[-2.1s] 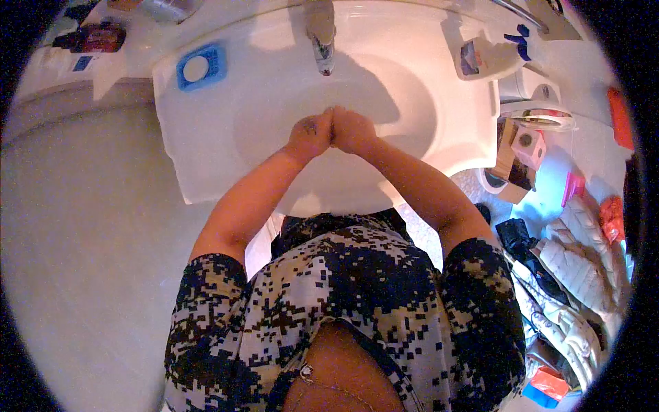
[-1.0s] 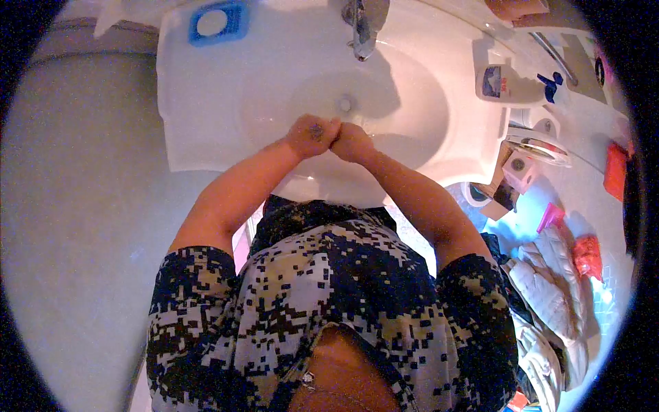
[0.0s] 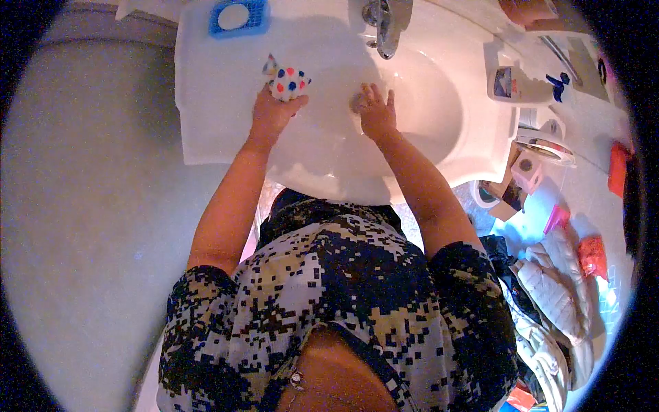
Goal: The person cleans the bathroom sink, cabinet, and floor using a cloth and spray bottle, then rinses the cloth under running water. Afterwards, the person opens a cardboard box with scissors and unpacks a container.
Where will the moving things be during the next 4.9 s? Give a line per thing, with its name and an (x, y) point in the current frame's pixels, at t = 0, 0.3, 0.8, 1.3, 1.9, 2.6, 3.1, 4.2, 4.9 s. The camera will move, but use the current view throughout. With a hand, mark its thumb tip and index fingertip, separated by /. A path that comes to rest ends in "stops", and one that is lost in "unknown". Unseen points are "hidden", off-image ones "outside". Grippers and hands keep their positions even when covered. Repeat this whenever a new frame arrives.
polka-dot cloth: (288, 82) (306, 83) (300, 84) (400, 103) (459, 110) (498, 142) (485, 137) stops
left hand: (305, 98)/(291, 85) (320, 100)/(305, 82) (315, 101)/(301, 83) (408, 131)/(398, 106) (448, 92)/(429, 80) (390, 80)/(371, 55) outside (365, 24)/(380, 34) (423, 86)/(424, 97)
right hand: (364, 112)/(359, 98) (375, 113)/(372, 101) (393, 109)/(396, 97) (408, 106)/(407, 91) (471, 119)/(471, 97) (503, 142)/(508, 140) (470, 145)/(489, 144) stops

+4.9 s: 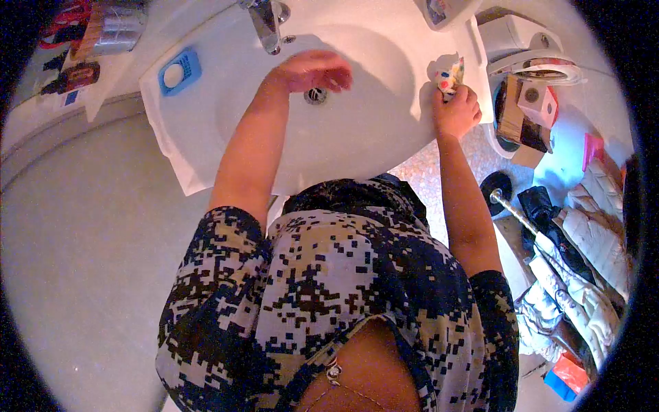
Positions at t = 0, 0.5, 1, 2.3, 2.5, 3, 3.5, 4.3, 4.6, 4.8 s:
polka-dot cloth: (450, 79) (449, 82) (448, 81) (448, 78) (448, 79) outside (431, 20) (434, 2) (430, 109) (442, 94)
white spray bottle with blue nozzle: (446, 10) (446, 10) (446, 10) (446, 10) outside (297, 121) (157, 150) (158, 132) (152, 135) (152, 135)
left hand: (336, 64)/(345, 72) (292, 49)/(295, 57) (276, 45)/(290, 44) (446, 53)/outside (467, 22)/outside (322, 125)/(292, 94) (175, 142)/(163, 140) (168, 142)/(150, 145) (178, 153)/(152, 167) (201, 128)/(170, 127)
right hand: (439, 91)/(457, 87) (440, 92)/(457, 87) (437, 92)/(456, 88) (441, 91)/(455, 89) (439, 90)/(455, 87) outside (426, 35)/(440, 23) (432, 23)/(444, 7) (432, 135)/(437, 115) (445, 115)/(452, 99)

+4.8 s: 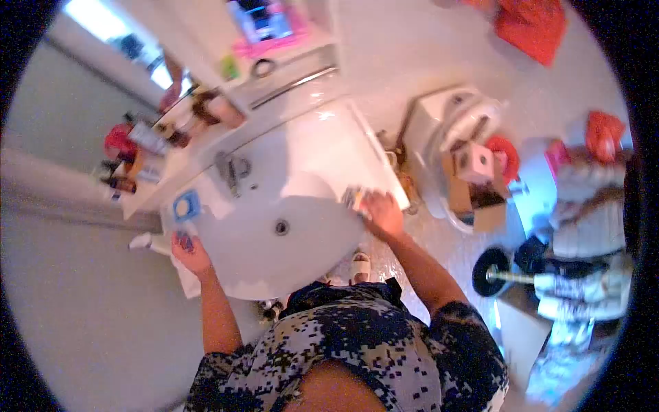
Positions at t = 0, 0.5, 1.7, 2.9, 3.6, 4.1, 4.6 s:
polka-dot cloth: (355, 200) (296, 264) (398, 182) (387, 183) (319, 203) (355, 162) (353, 152)
small pink box: (473, 163) (473, 163) (478, 160) (528, 183) (527, 171) (518, 173) (474, 167)
left hand: (192, 240)/(173, 235) (301, 239)/(298, 222) (407, 179)/(408, 168) (399, 181)/(398, 170) (338, 202)/(331, 193) (385, 165)/(360, 154) (416, 163)/(384, 139)
right hand: (363, 216)/(364, 200) (309, 273)/(305, 262) (472, 166)/(496, 160) (552, 189)/(539, 178) (551, 180)/(538, 170) (540, 175)/(526, 171) (502, 171)/(489, 166)

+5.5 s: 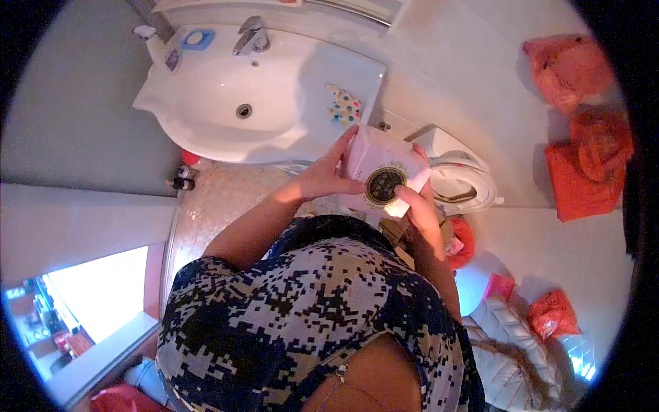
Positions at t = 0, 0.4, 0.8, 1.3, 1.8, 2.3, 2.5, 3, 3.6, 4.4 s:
small pink box: (384, 172) (401, 173) (399, 177) (412, 187) (439, 194) (406, 184) (387, 171) (330, 147) (253, 99) (301, 110)
left hand: (364, 190)/(354, 128) (377, 206)/(373, 131) (357, 154)/(383, 157) (381, 153)/(401, 163) (414, 204)/(421, 163) (386, 198)/(389, 147) (371, 186)/(362, 139) (304, 155)/(292, 111) (228, 88)/(237, 66) (291, 116)/(295, 86)
right hand: (399, 190)/(413, 148) (397, 219)/(437, 163) (422, 202)/(442, 164) (429, 218)/(454, 180) (469, 217)/(446, 188) (422, 191)/(409, 166) (407, 174)/(395, 159) (380, 147)/(354, 135) (292, 101)/(287, 106) outside

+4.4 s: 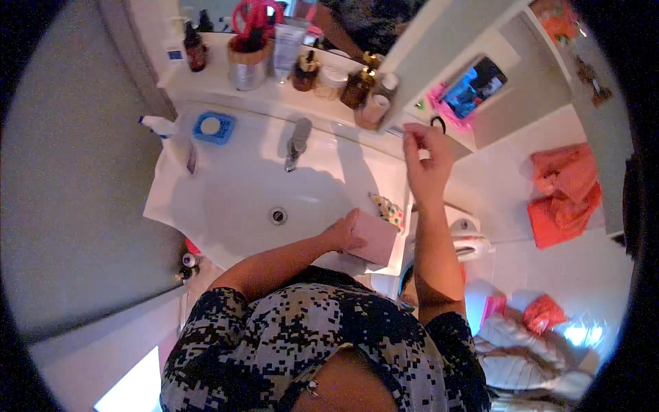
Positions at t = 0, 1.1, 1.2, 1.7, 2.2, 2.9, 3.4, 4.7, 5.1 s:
small red-handled scissors: hidden hidden hidden (333, 111) (388, 241) (385, 249) (378, 234) (386, 226) (381, 227)
left hand: (361, 242)/(356, 207) (351, 237)/(347, 216) (352, 234)/(349, 212) (318, 186)/(337, 166) (390, 238)/(394, 242) (364, 228)/(361, 204) (367, 230)/(363, 207) (369, 228)/(364, 210) (372, 228)/(364, 211)
right hand: (407, 136)/(409, 129) (235, 39)/(237, 31) (233, 35)/(235, 29) (347, 136)/(350, 125) (383, 254)/(396, 240) (397, 242)/(377, 253) (385, 227)/(372, 239) (394, 219)/(383, 231) (385, 221)/(376, 230)

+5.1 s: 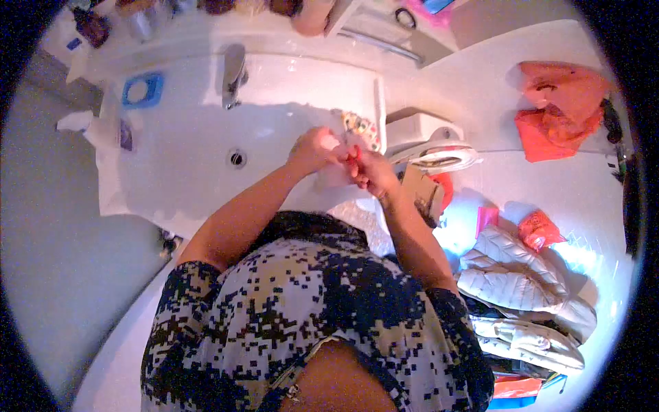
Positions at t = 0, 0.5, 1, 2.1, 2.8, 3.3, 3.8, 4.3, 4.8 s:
small pink box: (339, 162) (341, 162) (359, 158) (349, 156) (347, 158) (347, 157) (346, 159) (342, 158) (334, 142)
small red-handled scissors: (352, 154) (354, 143) (392, 124) (369, 128) (363, 127) (369, 124) (384, 132) (377, 146) (384, 153)
left hand: (343, 156)/(330, 138) (340, 157)/(334, 135) (343, 145)/(336, 136) (321, 149)/(322, 136) (329, 149)/(329, 143) (319, 188)/(320, 182) (326, 172)/(325, 172) (323, 182)/(324, 174) (314, 171)/(314, 168)
right hand: (356, 147)/(347, 159) (356, 132)/(348, 149) (383, 126)/(390, 118) (363, 134)/(375, 130) (361, 129)/(367, 127) (364, 127)/(373, 126) (380, 135)/(387, 137) (368, 152)/(381, 129) (327, 162)/(352, 125)

